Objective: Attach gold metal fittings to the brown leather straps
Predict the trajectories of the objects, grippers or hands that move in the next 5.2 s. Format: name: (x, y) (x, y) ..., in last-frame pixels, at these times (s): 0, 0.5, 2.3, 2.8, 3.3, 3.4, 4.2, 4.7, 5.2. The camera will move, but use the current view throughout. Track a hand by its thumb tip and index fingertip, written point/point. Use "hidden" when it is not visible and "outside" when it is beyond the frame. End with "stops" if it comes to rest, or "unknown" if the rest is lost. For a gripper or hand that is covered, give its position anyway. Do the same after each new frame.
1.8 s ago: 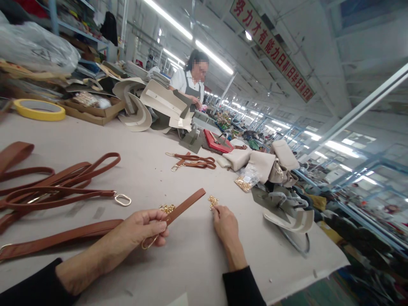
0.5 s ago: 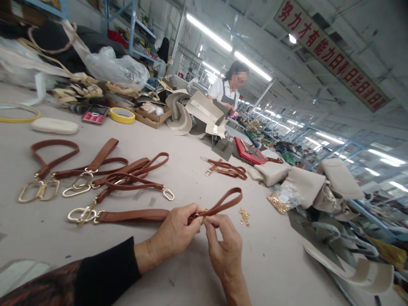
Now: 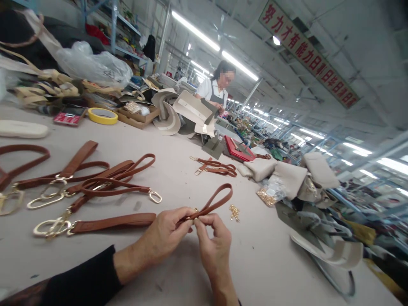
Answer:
brown leather wrist strap with gold clasp: (102, 224) (102, 224) (140, 165) (185, 188) (186, 193) (188, 192) (200, 205) (204, 206) (199, 204)
left hand: (193, 221)/(200, 222) (198, 223)/(195, 226) (142, 188)/(148, 192) (180, 192)/(187, 197) (181, 196)/(188, 200) (182, 196)/(188, 200) (195, 208)/(194, 222) (197, 214)/(200, 218) (195, 217)/(196, 211)
right hand: (197, 220)/(195, 222) (198, 222)/(200, 217) outside (191, 219)/(188, 224) (190, 219)/(188, 225) (193, 219)/(189, 223) (194, 217)/(190, 220) (196, 216)/(199, 222) (235, 218)/(233, 214)

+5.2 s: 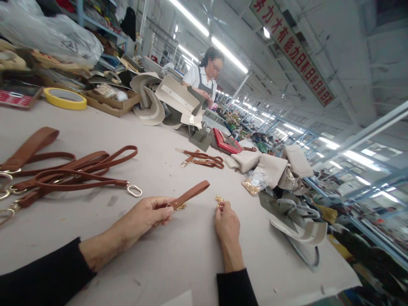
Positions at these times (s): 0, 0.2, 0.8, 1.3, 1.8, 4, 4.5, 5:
brown leather wrist strap with gold clasp: (185, 197) (188, 199) (186, 196) (187, 200) (186, 197) (260, 269) outside hidden
brown leather wrist strap with gold clasp: outside outside outside outside outside hidden hidden (56, 161)
left hand: (178, 210)/(181, 204) (180, 212)/(182, 209) (174, 203)/(175, 208) (169, 206)/(171, 212) (170, 209)/(176, 211) unknown
right hand: (221, 209)/(220, 205) (221, 207)/(219, 204) (218, 206)/(214, 203) (201, 209)/(202, 212) (183, 212)/(175, 217) (241, 274)/(238, 266) outside (213, 284)/(208, 263)

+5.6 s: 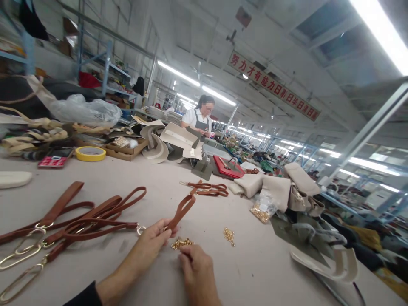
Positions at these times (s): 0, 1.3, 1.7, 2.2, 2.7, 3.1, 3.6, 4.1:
brown leather wrist strap with gold clasp: (177, 218) (195, 236) (199, 239) (190, 227) (190, 231) (195, 236) (194, 237) (194, 233)
left hand: (175, 230)/(178, 223) (189, 253)/(197, 246) (190, 255)/(200, 247) (186, 241)/(188, 233) (185, 238)/(188, 237) (188, 246)/(189, 247) (185, 244)/(184, 251) (186, 246)/(186, 251)
right hand: (182, 258)/(176, 252) (187, 253)/(186, 252) (188, 254)/(193, 255) (228, 240)/(227, 235) (236, 244)/(228, 240) (237, 246)/(231, 244) (200, 256)/(197, 261) (189, 250)/(186, 255)

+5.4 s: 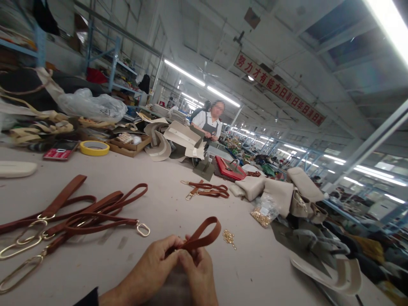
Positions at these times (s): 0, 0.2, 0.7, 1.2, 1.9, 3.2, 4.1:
brown leather wrist strap with gold clasp: (198, 240) (196, 239) (194, 233) (196, 237) (257, 298) hidden hidden
brown leather wrist strap with gold clasp: (103, 224) (103, 224) (103, 224) (103, 224) (103, 224) (114, 225) (161, 242)
left hand: (186, 250)/(186, 257) (184, 250)/(185, 258) (183, 245)/(186, 253) (185, 246)/(184, 257) (188, 254)/(188, 248) (128, 222)/(125, 228) (179, 230)/(176, 230)
right hand: (183, 250)/(180, 242) (180, 253)/(172, 246) (182, 249)/(176, 242) (181, 251)/(175, 241) outside/(240, 305) outside (178, 247)/(175, 246)

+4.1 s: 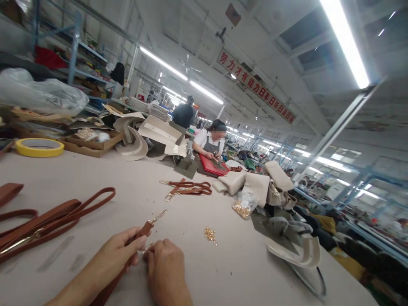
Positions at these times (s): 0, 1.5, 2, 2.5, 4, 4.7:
brown leather wrist strap with gold clasp: (131, 253) (121, 272) (122, 286) (122, 287) (127, 290) (131, 286)
left hand: (152, 237)/(150, 237) (146, 245)/(150, 245) (153, 263)/(157, 262) (152, 261)/(159, 262) (159, 250)/(165, 243) (161, 260)/(163, 259)
right hand: (154, 254)/(150, 254) (152, 264)/(145, 261) (153, 258)/(153, 257) (155, 258)/(151, 258) (222, 243)/(218, 237) (217, 240)/(213, 239)

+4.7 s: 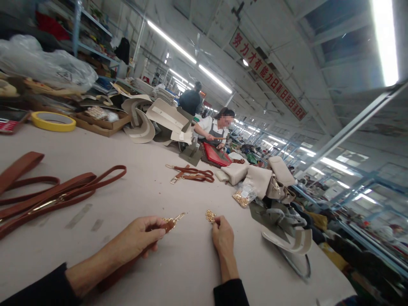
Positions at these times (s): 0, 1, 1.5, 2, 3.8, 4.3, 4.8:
brown leather wrist strap with gold clasp: (143, 248) (154, 235) (158, 233) (159, 233) outside hidden hidden
brown leather wrist strap with gold clasp: (19, 170) (19, 170) (19, 170) (19, 170) (19, 170) (113, 188) (149, 195)
right hand: (217, 222)/(214, 221) (175, 233)/(170, 238) (175, 233)/(172, 236) (174, 232)/(173, 235) outside outside (191, 267)/(185, 263)

